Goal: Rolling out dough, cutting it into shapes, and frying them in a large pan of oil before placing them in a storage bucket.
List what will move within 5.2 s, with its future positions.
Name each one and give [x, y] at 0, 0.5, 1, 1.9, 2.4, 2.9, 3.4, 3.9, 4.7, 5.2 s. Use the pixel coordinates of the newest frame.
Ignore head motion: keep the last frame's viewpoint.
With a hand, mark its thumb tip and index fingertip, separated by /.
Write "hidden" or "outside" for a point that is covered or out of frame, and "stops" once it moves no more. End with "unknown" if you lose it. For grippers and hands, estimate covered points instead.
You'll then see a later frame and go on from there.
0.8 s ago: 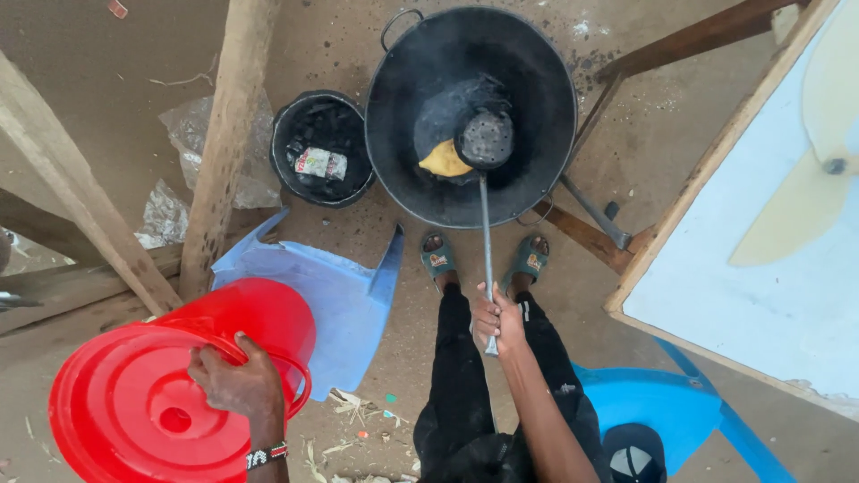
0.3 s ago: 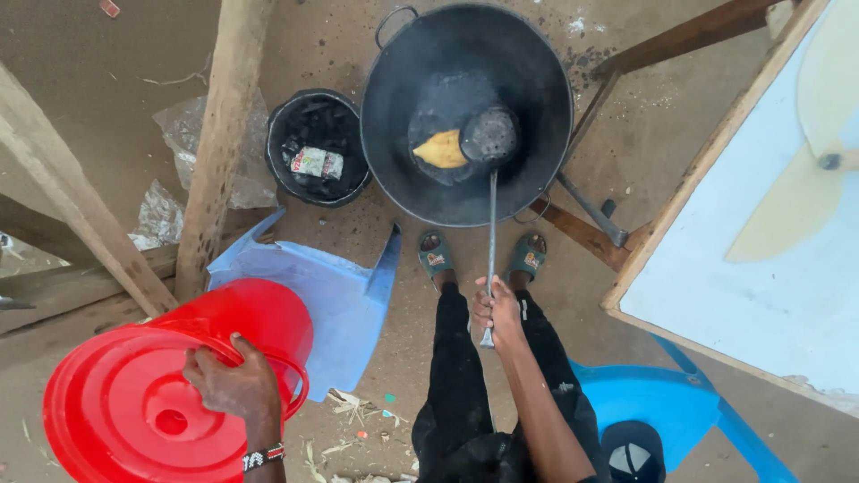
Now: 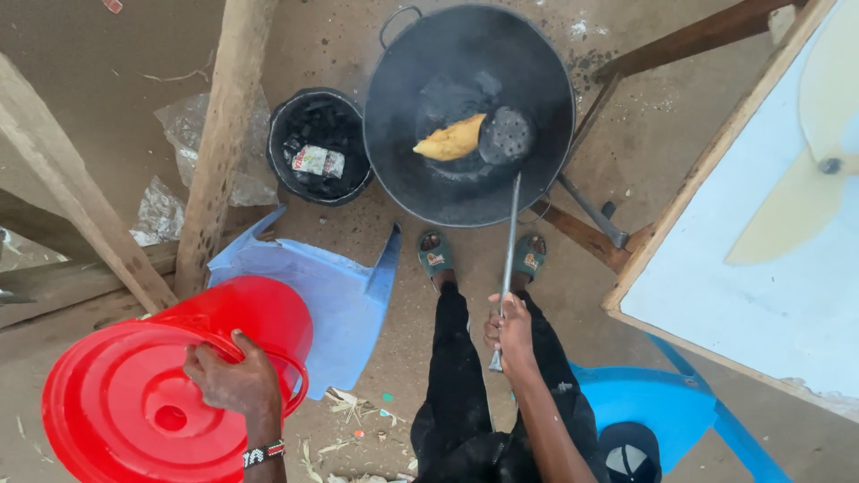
long-handled metal slotted spoon: [517, 188] [514, 170] [479, 194] [518, 186] [503, 173] [485, 188] [467, 203] [453, 205] [474, 175] [508, 173]
golden fried dough piece: [452, 140] [459, 134] [445, 110] [453, 117] [450, 124] [419, 131] [411, 130] [438, 115] [439, 120] [451, 127]
right hand: [503, 295]/[492, 302] [494, 265]/[481, 269] [472, 299]/[466, 299] [501, 287]/[494, 288] [498, 266]/[487, 276] [484, 307]/[474, 313] [461, 322]/[454, 332] [446, 326]/[437, 333] [466, 272]/[458, 280] [487, 267]/[477, 276]

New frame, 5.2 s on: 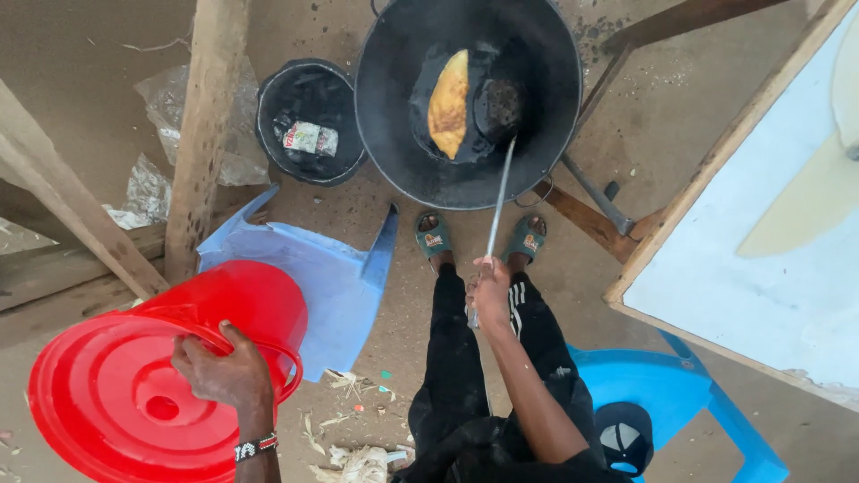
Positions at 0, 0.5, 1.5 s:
long-handled metal slotted spoon: [509, 156] [477, 154] [449, 152]
golden fried dough piece: [448, 105] [430, 103] [402, 108]
right hand: [485, 255]/[475, 264] [461, 270]/[453, 272] [446, 267]/[441, 275]

